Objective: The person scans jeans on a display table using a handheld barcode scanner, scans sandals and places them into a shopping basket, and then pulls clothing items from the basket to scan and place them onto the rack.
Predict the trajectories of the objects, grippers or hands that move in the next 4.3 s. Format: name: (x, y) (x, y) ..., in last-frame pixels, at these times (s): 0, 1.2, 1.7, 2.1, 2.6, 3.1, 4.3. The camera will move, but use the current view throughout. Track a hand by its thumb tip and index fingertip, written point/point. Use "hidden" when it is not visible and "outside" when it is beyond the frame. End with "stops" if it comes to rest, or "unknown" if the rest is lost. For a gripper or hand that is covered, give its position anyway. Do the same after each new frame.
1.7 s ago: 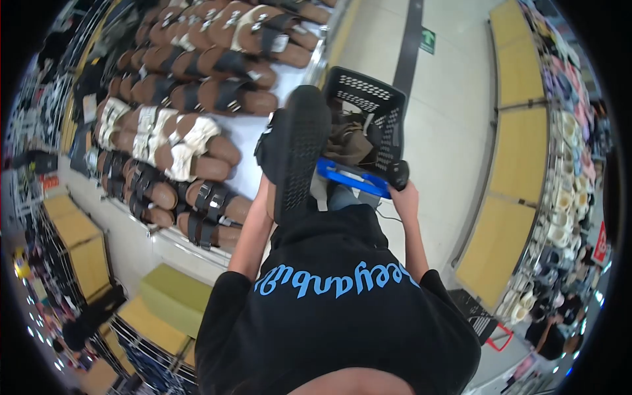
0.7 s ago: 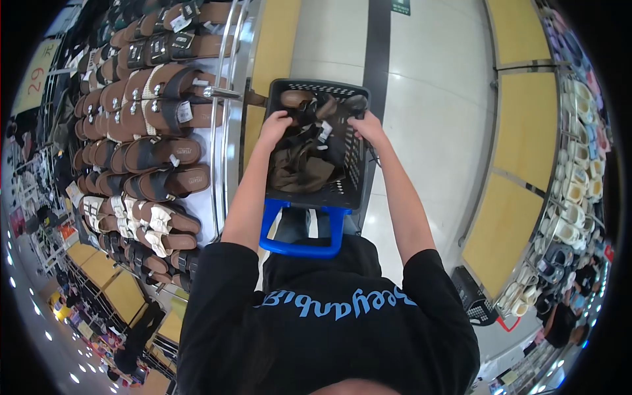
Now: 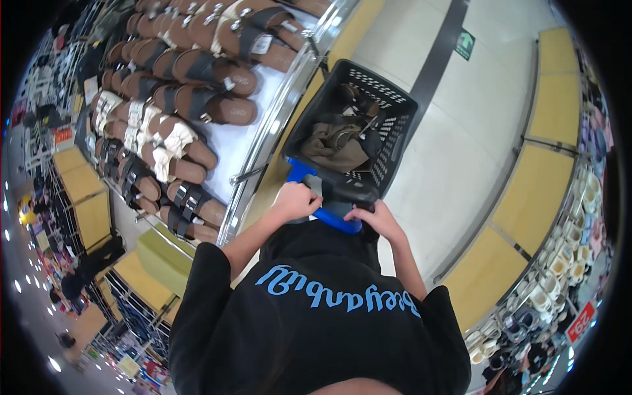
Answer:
black shopping basket with blue handle: (352, 133) (300, 186) (281, 238) (270, 258) (252, 273) (242, 287) (214, 273)
black handheld barcode scanner: (354, 196) (314, 244) (283, 286) (274, 301) (261, 316) (239, 315) (197, 296)
left hand: (320, 201)/(311, 203) (285, 268)/(277, 248) (267, 300)/(259, 285) (258, 315)/(252, 299) (242, 322)/(240, 309) (223, 317)/(223, 305) (193, 281)/(195, 274)
right hand: (354, 214)/(353, 209) (309, 247)/(312, 243) (278, 289)/(284, 283) (269, 305)/(274, 298) (257, 317)/(259, 312) (234, 317)/(239, 311) (194, 295)/(196, 288)

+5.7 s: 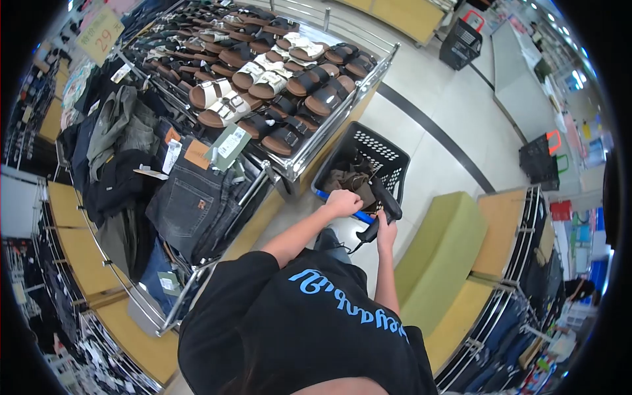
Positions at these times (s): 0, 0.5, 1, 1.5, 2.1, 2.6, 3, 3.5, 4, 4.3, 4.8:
black shopping basket with blue handle: (363, 171) (330, 220) (290, 266) (255, 300) (236, 322) stops
black handheld barcode scanner: (383, 205) (334, 266) (289, 313) (268, 349) (246, 365) (235, 368) (237, 367) (222, 350) (213, 351) (212, 354) (215, 359)
left hand: (361, 202)/(355, 205) (309, 263)/(306, 261) (261, 310)/(260, 307) (238, 351)/(237, 346) (157, 318)/(157, 313) (168, 317)/(166, 310) (173, 308)/(169, 297) (153, 288)/(155, 281) (138, 278)/(139, 271) (170, 308)/(168, 295) (173, 306)/(167, 295)
right hand: (381, 211)/(379, 213) (329, 273)/(328, 274) (282, 318)/(284, 316) (262, 351)/(266, 347) (239, 367)/(247, 366) (228, 369)/(235, 366) (230, 368)/(238, 365) (217, 354)/(224, 352) (210, 357)/(213, 355) stops

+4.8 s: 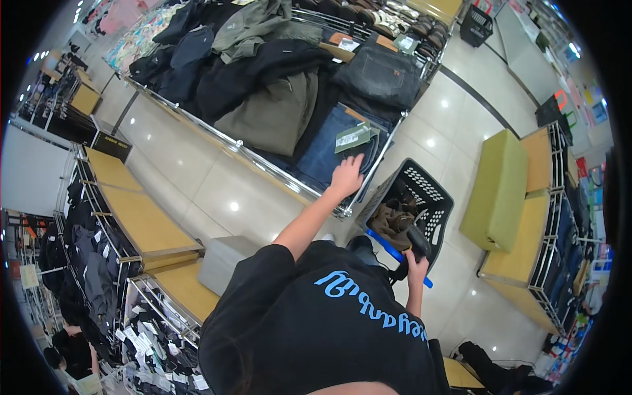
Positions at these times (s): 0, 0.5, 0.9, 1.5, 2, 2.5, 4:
black shopping basket with blue handle: (407, 212) (407, 212) (421, 204) (447, 156) (454, 115) (463, 87) (460, 41)
black handheld barcode scanner: (415, 247) (450, 266) (455, 256) (483, 189) (485, 136) (489, 100) (486, 45)
left hand: (360, 176)/(359, 155) (389, 200)/(390, 182) (417, 258)/(413, 250) (461, 196)/(450, 190) (474, 140)/(461, 135) (478, 98)/(467, 94) (480, 45)/(473, 45)
right hand: (410, 251)/(409, 251) (446, 268)/(444, 266) (455, 257)/(447, 256) (483, 189)/(475, 193) (486, 135)/(481, 141) (491, 99)/(485, 105) (485, 45)/(484, 47)

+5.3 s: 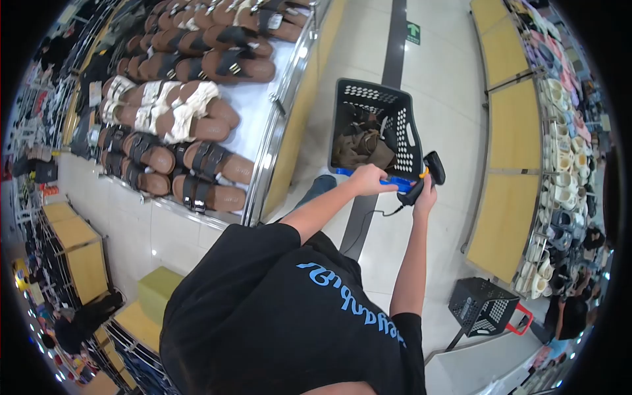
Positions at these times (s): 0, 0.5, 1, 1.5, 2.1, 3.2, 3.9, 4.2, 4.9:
black shopping basket with blue handle: (375, 131) (393, 45) outside outside outside outside stops
black handheld barcode scanner: (430, 173) (428, 81) (414, 21) outside outside outside outside outside outside
olive-brown trousers: (362, 150) (362, 150) (362, 150) (362, 150) (362, 150) (362, 150) outside outside outside
left hand: (396, 191)/(378, 186) (402, 90)/(386, 89) (399, 27)/(385, 29) outside outside outside outside outside outside
right hand: (429, 175)/(419, 178) (426, 81)/(421, 89) (415, 22)/(412, 30) outside outside outside outside outside outside

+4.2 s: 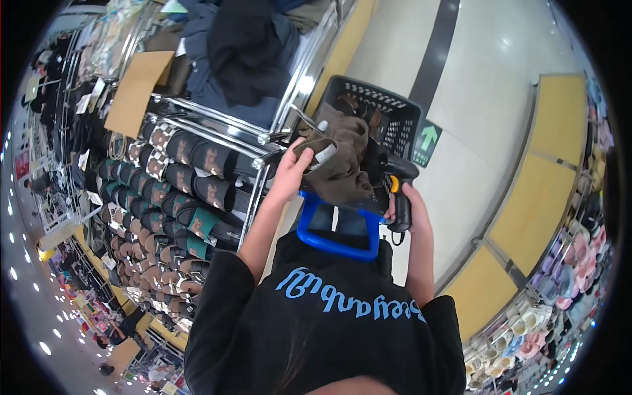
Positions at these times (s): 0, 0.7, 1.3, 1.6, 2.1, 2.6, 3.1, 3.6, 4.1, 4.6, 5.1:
black handheld barcode scanner: (398, 178) (381, 198) (347, 122) (372, 87) outside outside hidden outside outside outside (443, 29)
olive-brown trousers: (338, 158) (326, 129) (214, 75) (194, 55) (131, 48) (229, 43) outside (304, 2) (153, 31) (159, 53) (159, 53)
left hand: (311, 149)/(318, 144) (264, 157)/(272, 145) (82, 108)/(90, 83) unknown
right hand: (405, 184)/(394, 190) (381, 219)/(379, 199) (360, 140)/(361, 135) (381, 97)/(380, 98) outside outside unknown

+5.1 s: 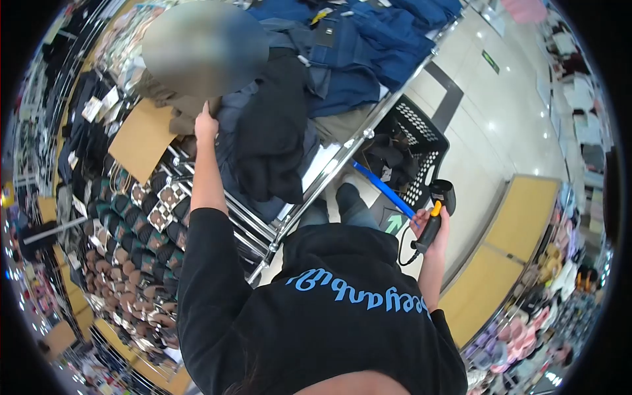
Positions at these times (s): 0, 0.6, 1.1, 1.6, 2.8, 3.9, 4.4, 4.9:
black handheld barcode scanner: (438, 205) (460, 184) (461, 189) (436, 196) (442, 183) (491, 136) (444, 152) (426, 154)
black garment with tag: (387, 160) (387, 160) (387, 160) (395, 159) (416, 157) (466, 160) (414, 158) (404, 150)
left hand: (212, 118)/(206, 102) (225, 153)/(218, 143) (426, 141)/(429, 138) (402, 163)/(402, 144) (400, 153)/(405, 149) (482, 131)/(485, 128) (391, 155)/(389, 146) (407, 176)/(404, 173)
right hand: (445, 206)/(430, 217) (466, 185)/(453, 194) (460, 191)/(458, 196) (435, 200)/(437, 199) (441, 185)/(439, 190) (491, 157)/(493, 128) (445, 162)/(444, 159) (413, 182)/(417, 171)

